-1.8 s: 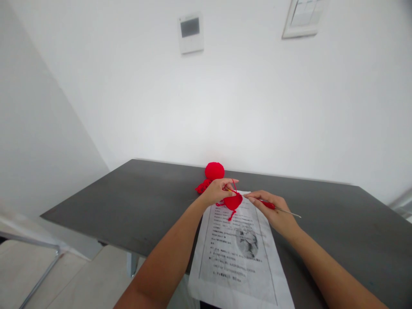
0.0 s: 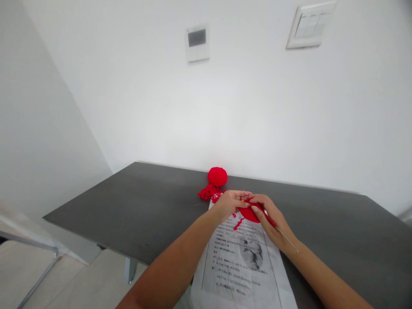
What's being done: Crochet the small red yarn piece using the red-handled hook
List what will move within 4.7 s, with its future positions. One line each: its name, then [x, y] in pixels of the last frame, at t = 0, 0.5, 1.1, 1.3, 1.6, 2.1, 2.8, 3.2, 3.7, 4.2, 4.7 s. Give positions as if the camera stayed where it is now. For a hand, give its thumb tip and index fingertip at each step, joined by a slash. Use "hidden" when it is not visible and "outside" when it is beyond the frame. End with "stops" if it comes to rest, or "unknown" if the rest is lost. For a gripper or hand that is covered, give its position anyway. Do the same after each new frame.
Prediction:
small round red crochet piece: [250, 214] [241, 217] [229, 208] [225, 208] [223, 208] [232, 211] [237, 207] stops
red-handled crochet hook: [270, 221] [269, 221] [277, 219] [277, 218] [279, 217] [278, 216] [277, 215] [280, 210] [283, 207] [285, 210] [284, 212]
left hand: [253, 207]/[254, 196] [247, 212]/[253, 200] [238, 205]/[247, 195] [235, 206]/[245, 198] [234, 206]/[242, 202] [242, 208]/[242, 202] [243, 202]/[245, 197] stops
right hand: [254, 205]/[249, 204] [250, 211]/[245, 208] [256, 210]/[249, 207] [256, 211]/[250, 209] [257, 211]/[250, 210] [256, 207]/[251, 206] [257, 204]/[250, 204] [261, 199]/[254, 201] [265, 197]/[260, 202] [264, 201]/[258, 206] [262, 201]/[255, 207]

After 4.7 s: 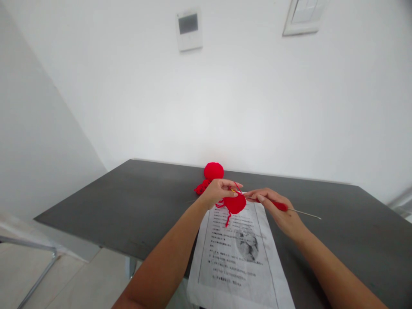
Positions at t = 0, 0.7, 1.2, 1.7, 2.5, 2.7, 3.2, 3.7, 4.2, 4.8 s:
small round red crochet piece: [235, 203] [239, 200] [239, 206] [240, 199] [234, 200] [233, 201] [232, 206] [237, 208] [240, 205] [265, 198]
red-handled crochet hook: [279, 205] [267, 212] [267, 216] [254, 215] [262, 211] [263, 206] [268, 202] [263, 211] [274, 201] [275, 192]
left hand: [240, 196]/[239, 191] [244, 199]/[244, 183] [245, 197]/[244, 186] [244, 192]/[242, 183] [237, 194]/[237, 181] [235, 194]/[236, 183] [237, 200]/[238, 192] [241, 202]/[243, 195] [236, 185]/[236, 193] [218, 167]/[222, 176]
right hand: [257, 195]/[251, 201] [251, 203]/[243, 198] [249, 206]/[242, 202] [243, 203]/[239, 199] [248, 202]/[240, 200] [249, 200]/[242, 200] [251, 197]/[247, 199] [247, 202]/[240, 199] [255, 193]/[247, 195] [275, 183]/[268, 185]

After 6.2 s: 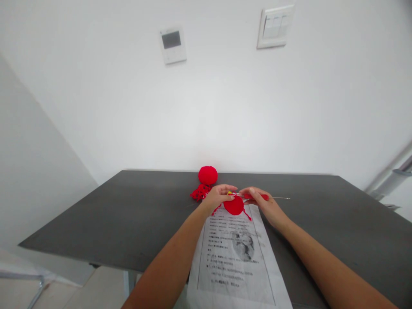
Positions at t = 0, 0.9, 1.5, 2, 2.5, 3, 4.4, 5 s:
small round red crochet piece: [234, 205] [236, 203] [240, 209] [241, 206] [238, 214] [236, 223] [236, 205] [235, 209]
red-handled crochet hook: [262, 197] [262, 199] [259, 199] [262, 194] [258, 197] [256, 201] [263, 196] [260, 208]
left hand: [237, 199]/[238, 190] [239, 201]/[239, 189] [243, 209]/[242, 194] [223, 176]/[230, 183] [226, 177]/[236, 183] [212, 173]/[221, 166] [240, 198]/[235, 178] [240, 202]/[231, 175]
right hand: [249, 188]/[240, 195] [246, 194]/[243, 196] [242, 195]/[241, 199] [251, 187]/[246, 195] [247, 191]/[243, 202] [241, 199]/[239, 209] [250, 188]/[243, 196] [243, 199]/[238, 199]

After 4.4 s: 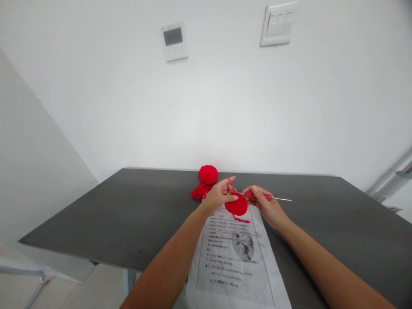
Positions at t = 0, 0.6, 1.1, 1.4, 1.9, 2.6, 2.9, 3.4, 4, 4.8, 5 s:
small round red crochet piece: [236, 204] [235, 209] [234, 203] [233, 203] [228, 210] [224, 207] [220, 205] [218, 204] [216, 206] [228, 209] [230, 206]
red-handled crochet hook: [263, 197] [261, 208] [248, 214] [249, 218] [261, 212] [260, 212] [262, 209] [259, 212] [264, 206] [260, 210] [263, 206]
left hand: [240, 198]/[236, 177] [241, 202]/[231, 175] [240, 193]/[226, 175] [237, 196]/[231, 180] [232, 204]/[238, 184] [232, 202]/[237, 180] [228, 200]/[234, 180] [226, 202]/[234, 184] [226, 204]/[234, 189] [237, 205]/[238, 182] [236, 198]/[237, 182]
right hand: [251, 188]/[244, 196] [243, 199]/[238, 199] [236, 204]/[230, 196] [237, 206]/[229, 197] [242, 205]/[235, 200] [243, 206]/[236, 203] [244, 203]/[238, 201] [242, 207]/[236, 205] [244, 202]/[239, 205] [241, 204]/[237, 203] [243, 200]/[240, 200]

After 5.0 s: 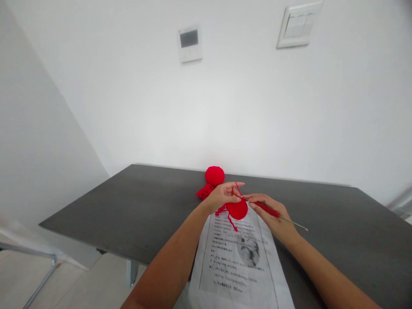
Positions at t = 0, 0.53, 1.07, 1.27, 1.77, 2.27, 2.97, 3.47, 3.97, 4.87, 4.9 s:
red-handled crochet hook: [272, 211] [276, 208] [274, 212] [270, 213] [266, 217] [259, 221] [268, 213] [272, 206] [273, 206] [269, 212] [270, 211]

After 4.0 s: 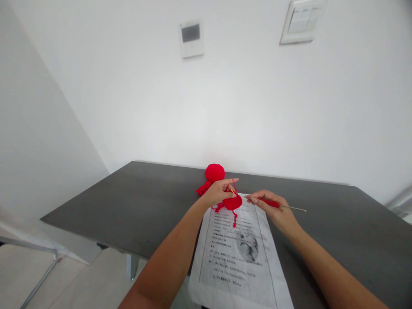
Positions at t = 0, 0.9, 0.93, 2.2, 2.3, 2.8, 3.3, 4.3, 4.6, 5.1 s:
small round red crochet piece: [233, 202] [240, 208] [240, 208] [239, 212] [238, 213] [232, 209] [225, 203] [222, 204] [222, 205] [234, 209]
red-handled crochet hook: [272, 203] [269, 208] [270, 208] [268, 215] [269, 214] [268, 213] [272, 211] [273, 210] [276, 209] [271, 213]
left hand: [237, 197]/[239, 180] [244, 204]/[245, 182] [244, 204]/[245, 181] [239, 208]/[250, 192] [239, 209]/[250, 194] [242, 203]/[248, 188] [235, 200]/[244, 188] [232, 201]/[242, 193] [232, 202]/[240, 195] [242, 204]/[245, 194]
right hand: [252, 199]/[250, 200] [250, 202]/[246, 202] [250, 201]/[247, 202] [248, 205]/[246, 206] [248, 205]/[245, 206] [250, 206]/[243, 205] [252, 205]/[247, 205] [254, 207]/[249, 208] [255, 206]/[251, 208] [252, 205]/[245, 206]

